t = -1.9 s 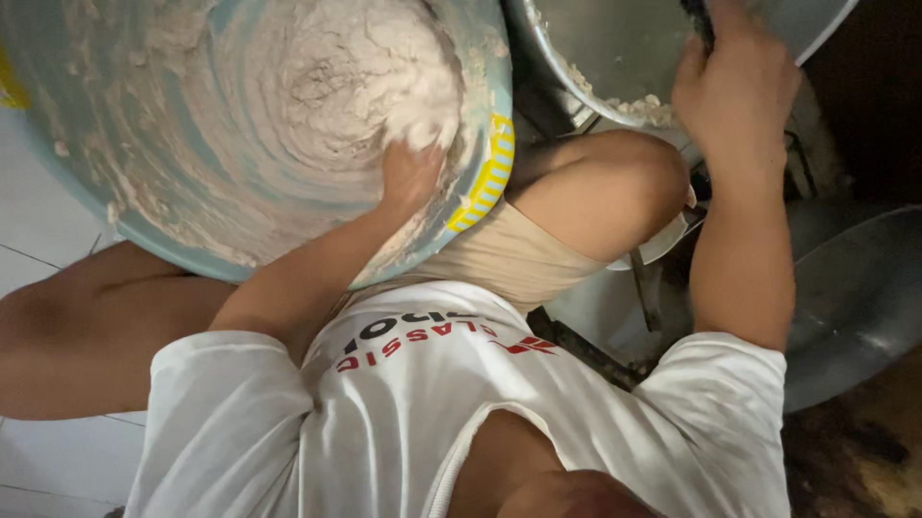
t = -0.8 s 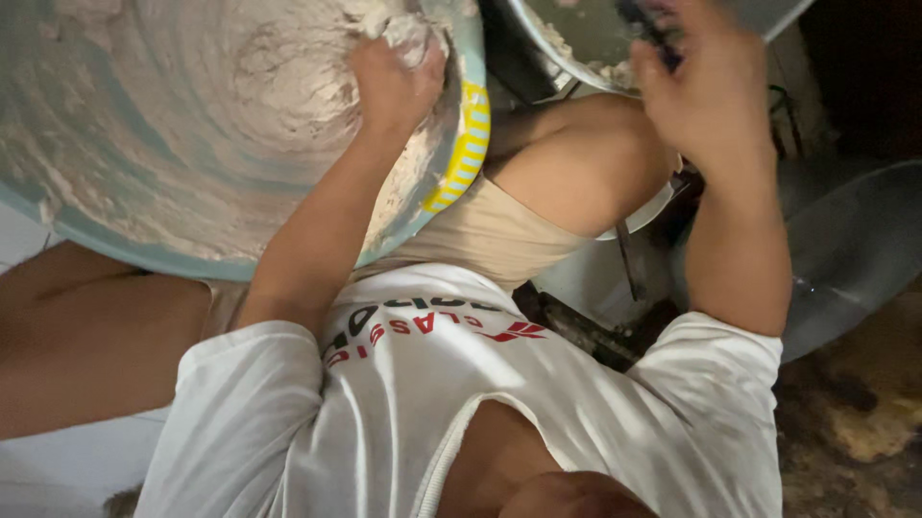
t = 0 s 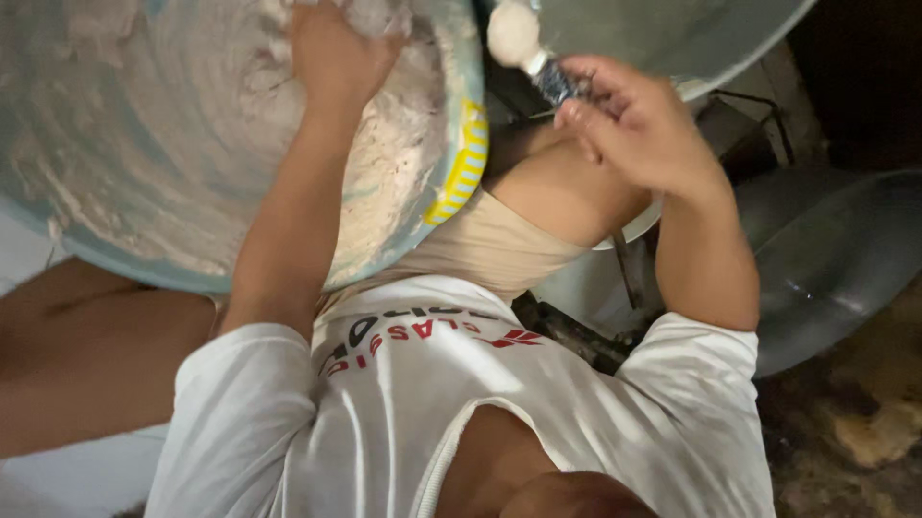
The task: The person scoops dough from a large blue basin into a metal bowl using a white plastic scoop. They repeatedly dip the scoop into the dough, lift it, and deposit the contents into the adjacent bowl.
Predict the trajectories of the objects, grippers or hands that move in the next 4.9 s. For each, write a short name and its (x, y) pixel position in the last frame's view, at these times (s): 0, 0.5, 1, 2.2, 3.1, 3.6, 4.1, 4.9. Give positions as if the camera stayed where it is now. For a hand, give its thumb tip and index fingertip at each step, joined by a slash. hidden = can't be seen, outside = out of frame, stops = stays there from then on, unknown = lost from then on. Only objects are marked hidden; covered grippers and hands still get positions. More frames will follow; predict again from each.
white plastic scoop with dark handle: (536, 63) (622, 32) (510, 82) (556, 40) (513, 78) (606, 35) (505, 86) outside
pale sticky dough: (324, 94) (325, 88) (317, 85) (350, 89) (320, 89) (319, 91) (329, 102) (345, 92)
left hand: (412, 36)/(358, 23) (464, 55)/(455, 42) (464, 71)/(437, 67) outside (495, 71)/(487, 58) (437, 58)/(420, 55) (489, 79)/(471, 62) (387, 55)/(344, 55)
right hand: (570, 107)/(558, 62) (619, 66)/(629, 32) (547, 124)/(534, 84) (589, 88)/(577, 43) (545, 130)/(545, 89) (616, 72)/(623, 19) (539, 134)/(533, 86) (652, 9)/outside

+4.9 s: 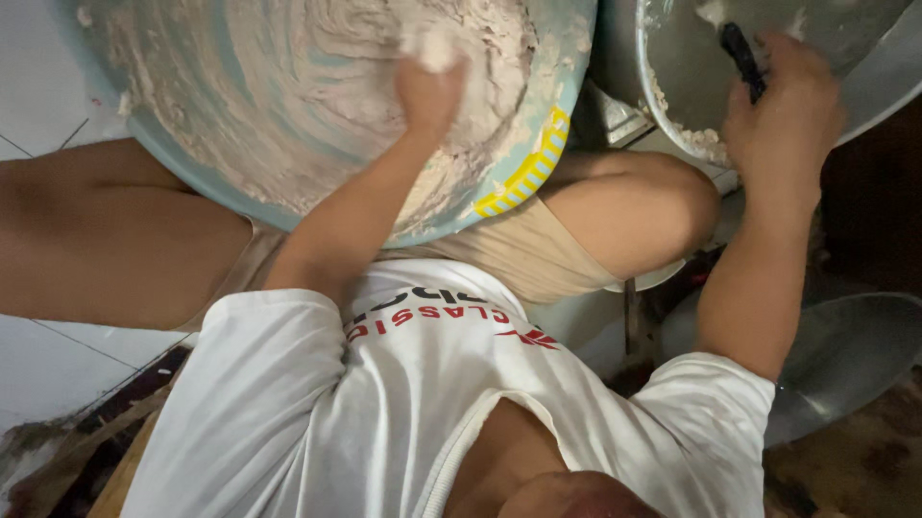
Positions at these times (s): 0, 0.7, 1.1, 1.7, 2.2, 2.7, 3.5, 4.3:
white plastic scoop with dark handle: (729, 36) (586, 109) (701, 83) (585, 120) (715, 92) (579, 123) (607, 113) (730, 44)
pale sticky dough: (425, 72) (412, 61) (413, 53) (407, 67) (424, 68) (419, 77) (420, 76) (423, 68)
left hand: (477, 51)/(436, 38) (559, 98)/(548, 85) (527, 74)/(498, 70) (562, 104)/(542, 94) (534, 86)/(520, 75) (560, 109)/(538, 93) (559, 102)/(548, 89) (447, 67)/(404, 63)
right hand: (745, 86)/(768, 41) (600, 158)/(609, 109) (700, 129)/(725, 91) (599, 166)/(603, 116) (712, 126)/(738, 83) (598, 167)/(594, 119) (619, 167)/(637, 122) (739, 94)/(757, 50)

